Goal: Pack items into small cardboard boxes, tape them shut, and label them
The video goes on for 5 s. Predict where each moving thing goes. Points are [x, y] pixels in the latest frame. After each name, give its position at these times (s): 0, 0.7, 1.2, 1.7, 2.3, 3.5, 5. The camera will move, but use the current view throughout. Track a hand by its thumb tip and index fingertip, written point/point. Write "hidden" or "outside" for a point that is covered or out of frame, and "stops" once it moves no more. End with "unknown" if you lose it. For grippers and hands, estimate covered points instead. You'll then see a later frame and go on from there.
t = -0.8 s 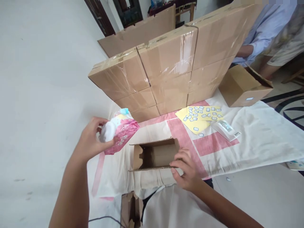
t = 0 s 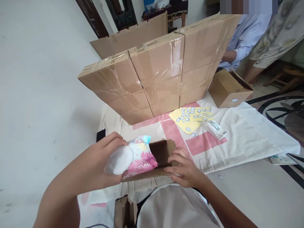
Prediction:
pink wet wipes pack: [133, 158] [139, 136] [137, 145] [142, 164] [149, 152] [156, 155] [154, 157]
small oblong cardboard box: [156, 160] [149, 156] [150, 158] [157, 153] [148, 159] [147, 158] [146, 156]
left hand: [121, 168]/[127, 150] [133, 142]/[134, 132] [131, 152]/[133, 138] [124, 171]/[135, 153] [139, 158]/[145, 146] [149, 163]/[151, 153] [150, 163]/[149, 157]
right hand: [170, 172]/[165, 171] [170, 168]/[165, 166] [170, 164]/[165, 163] [169, 164]/[166, 164] [168, 167]/[164, 165] [167, 165]/[163, 164] [166, 164]/[161, 163]

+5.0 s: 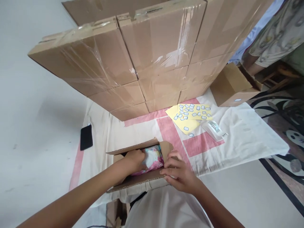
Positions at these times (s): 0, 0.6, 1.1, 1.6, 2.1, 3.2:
pink wet wipes pack: [150, 160] [150, 160] [150, 161] [145, 162] [139, 165] hidden
small oblong cardboard box: [141, 165] [141, 165] [141, 166] [141, 162] [138, 164] [158, 151]
left hand: [145, 168]/[143, 160] [150, 160]/[143, 161] [153, 159]/[146, 162] [145, 162]/[141, 165] [128, 181]/[126, 181] [144, 167]/[147, 153]
right hand: [164, 175]/[160, 174] [165, 176]/[160, 175] [165, 175]/[160, 174] [164, 173]/[159, 168] [154, 175]/[157, 172] [181, 161]/[175, 153]

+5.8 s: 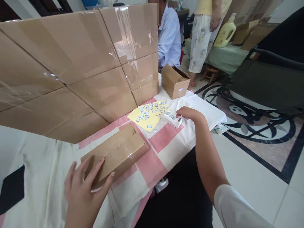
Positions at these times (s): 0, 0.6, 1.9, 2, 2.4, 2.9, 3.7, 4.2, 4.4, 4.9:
right hand: [178, 114]/[179, 118] [175, 118]/[180, 120] [179, 117]/[184, 119] [180, 117]/[185, 120] [182, 117]/[185, 121] [181, 116]/[184, 122] [179, 119]/[184, 122] stops

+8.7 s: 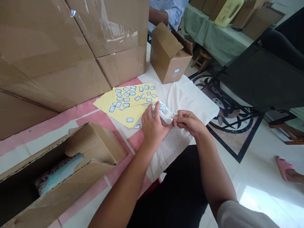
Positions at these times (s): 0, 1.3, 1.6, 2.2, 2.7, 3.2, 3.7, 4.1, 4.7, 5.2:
small oblong cardboard box: [56, 179] [56, 179] [56, 179] [56, 179] [56, 179] [57, 189] [79, 160] [79, 162] [76, 161] [76, 166]
strip of clear tape: hidden [158, 125] hidden hidden hidden hidden hidden outside outside outside
left hand: [174, 121]/[158, 103] [160, 121]/[155, 105] unknown
right hand: [174, 120]/[184, 120] [170, 148]/[177, 138] unknown

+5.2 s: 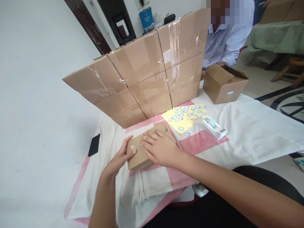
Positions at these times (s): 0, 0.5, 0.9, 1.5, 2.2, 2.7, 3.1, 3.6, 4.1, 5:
small oblong cardboard box: [150, 148] [148, 145] [151, 145] [149, 146] [148, 146] [148, 147] [146, 150] [141, 153] stops
blue-bordered label sticker: hidden hidden hidden hidden hidden [180, 115] [174, 133] [175, 140] stops
left hand: [136, 147]/[134, 137] [135, 141]/[134, 136] [135, 138]/[134, 132] [135, 139]/[133, 133] [135, 139]/[133, 134] [136, 138]/[134, 134] [136, 139]/[132, 134] [128, 137]/[133, 130] [128, 137]/[134, 130] [126, 138]/[130, 130]
right hand: [144, 151]/[141, 142] [147, 148]/[145, 141] [184, 126]/[177, 125] [186, 129]/[181, 129] [185, 118]/[178, 118] [184, 117]/[181, 115] [176, 131]/[174, 131] [173, 140]/[175, 140] [172, 138]/[173, 137] [173, 138]/[168, 132]

